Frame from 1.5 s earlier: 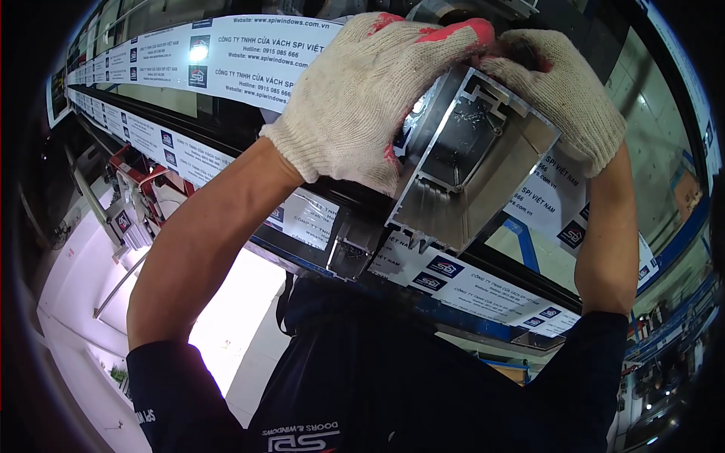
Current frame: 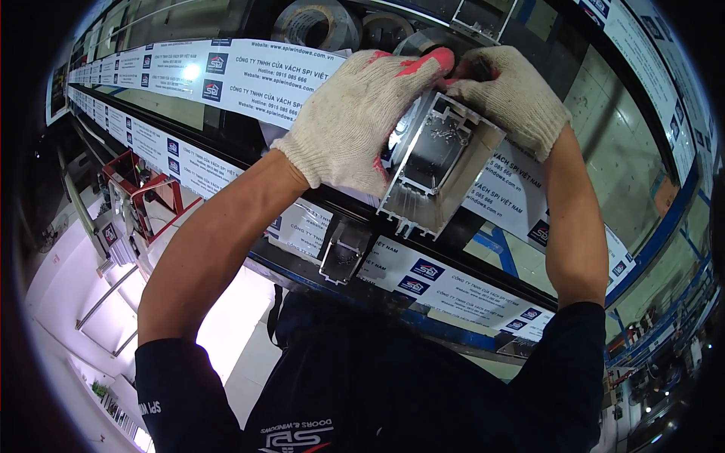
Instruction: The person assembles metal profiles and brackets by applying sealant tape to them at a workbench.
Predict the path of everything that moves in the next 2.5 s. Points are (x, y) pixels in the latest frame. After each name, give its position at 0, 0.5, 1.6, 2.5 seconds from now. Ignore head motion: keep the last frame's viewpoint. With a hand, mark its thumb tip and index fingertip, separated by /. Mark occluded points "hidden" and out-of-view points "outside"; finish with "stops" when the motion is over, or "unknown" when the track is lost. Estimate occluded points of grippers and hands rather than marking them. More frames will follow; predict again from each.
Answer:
hollow aluminium profile with inner bracket: (439, 162) (438, 158) (464, 149) (440, 153)
left hand: (411, 178)/(438, 57) (409, 175)/(442, 71) (409, 183)/(450, 70) (411, 171)/(442, 68)
right hand: (453, 84)/(457, 73) (498, 82)/(489, 79) (552, 31)/(546, 30) (518, 40)/(512, 35)

